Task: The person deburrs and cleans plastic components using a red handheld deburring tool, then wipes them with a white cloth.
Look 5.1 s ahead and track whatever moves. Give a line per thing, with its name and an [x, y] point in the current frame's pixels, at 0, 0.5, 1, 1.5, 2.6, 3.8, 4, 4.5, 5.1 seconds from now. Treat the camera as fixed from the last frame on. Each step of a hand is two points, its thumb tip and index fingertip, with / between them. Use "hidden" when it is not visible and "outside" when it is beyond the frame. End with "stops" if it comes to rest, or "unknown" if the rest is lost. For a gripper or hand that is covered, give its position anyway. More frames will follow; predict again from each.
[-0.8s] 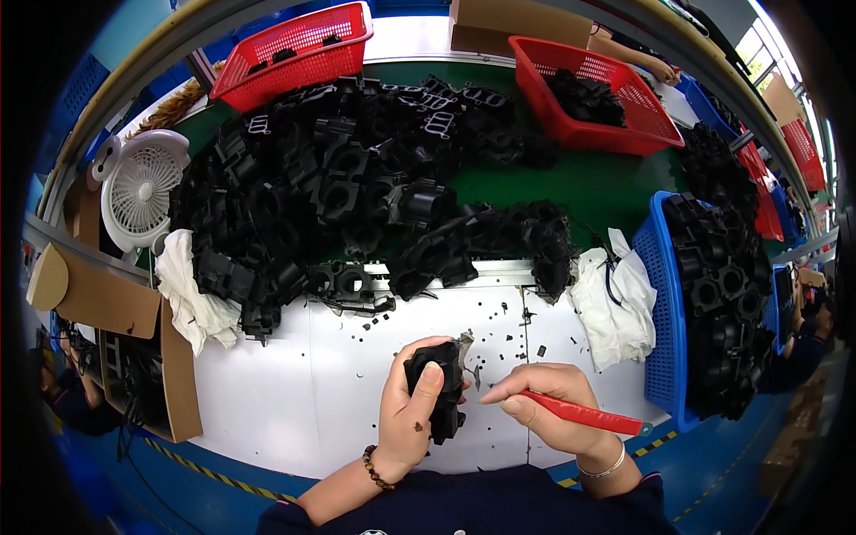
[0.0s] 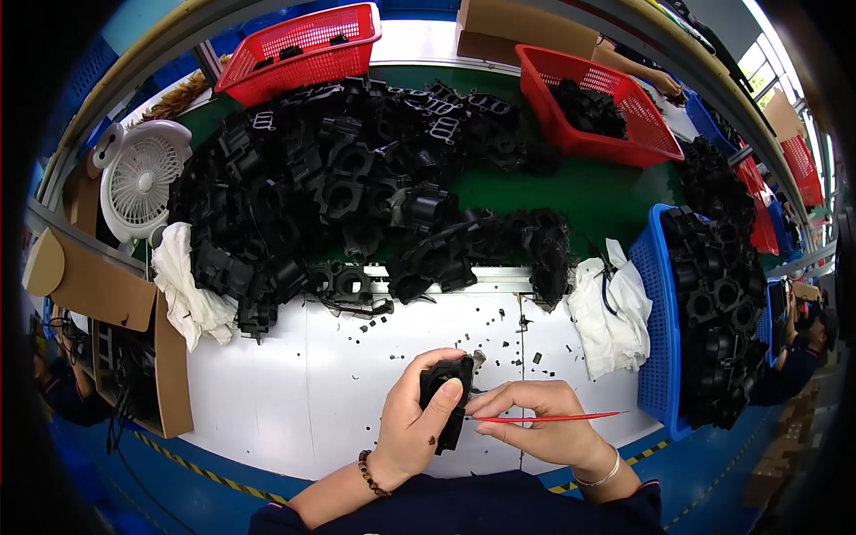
black plastic housing: [447, 399] [445, 398] [440, 394] [432, 397] [449, 392] [451, 405] [451, 404] [450, 410] [448, 420]
red deburring tool: [542, 419] [535, 442] [533, 421] [577, 358] [541, 394] [528, 391] [493, 410] [568, 400] [534, 451]
left hand: [456, 381]/[457, 356] [458, 379]/[453, 356] [446, 372]/[442, 350] [428, 369]/[437, 353] [424, 377]/[438, 348] [430, 377]/[452, 351] [432, 378]/[452, 356] [427, 377]/[462, 381] [442, 398]/[478, 416]
right hand: [480, 433]/[481, 421] [471, 429]/[476, 416] [474, 406]/[481, 400] [541, 359]/[542, 359] [475, 387]/[478, 391] [470, 410]/[475, 414] [473, 408]/[483, 413] [509, 388]/[504, 380] [496, 419]/[473, 410]

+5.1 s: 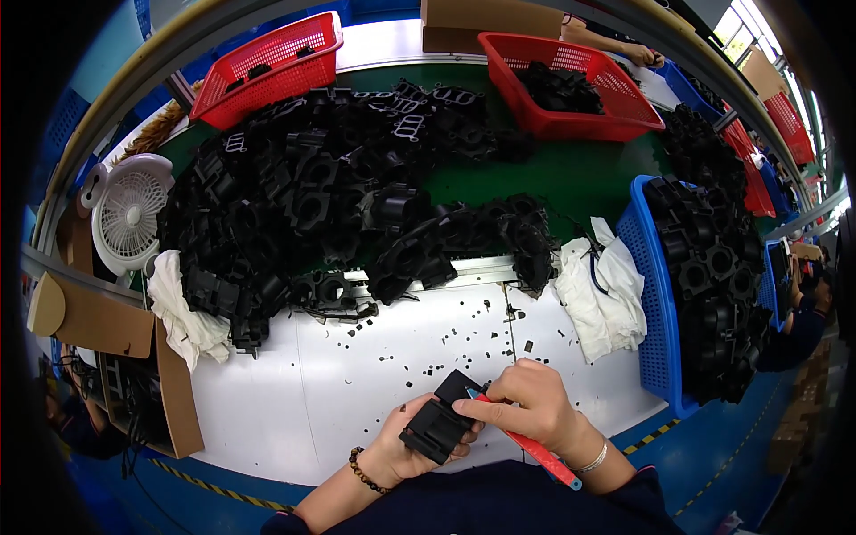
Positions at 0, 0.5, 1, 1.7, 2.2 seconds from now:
black plastic housing: [441, 417] [453, 420] [439, 427] [458, 427] [434, 418]
red deburring tool: [527, 443] [532, 430] [578, 321] [474, 425] [516, 372]
left hand: [434, 396]/[469, 411] [439, 396]/[470, 401] [428, 401]/[455, 385] [465, 428]/[465, 398] [409, 379]/[444, 376]
right hand: [486, 412]/[459, 405] [489, 375]/[488, 369] [539, 348]/[540, 362] [488, 416]/[503, 404] [477, 381]/[475, 386]

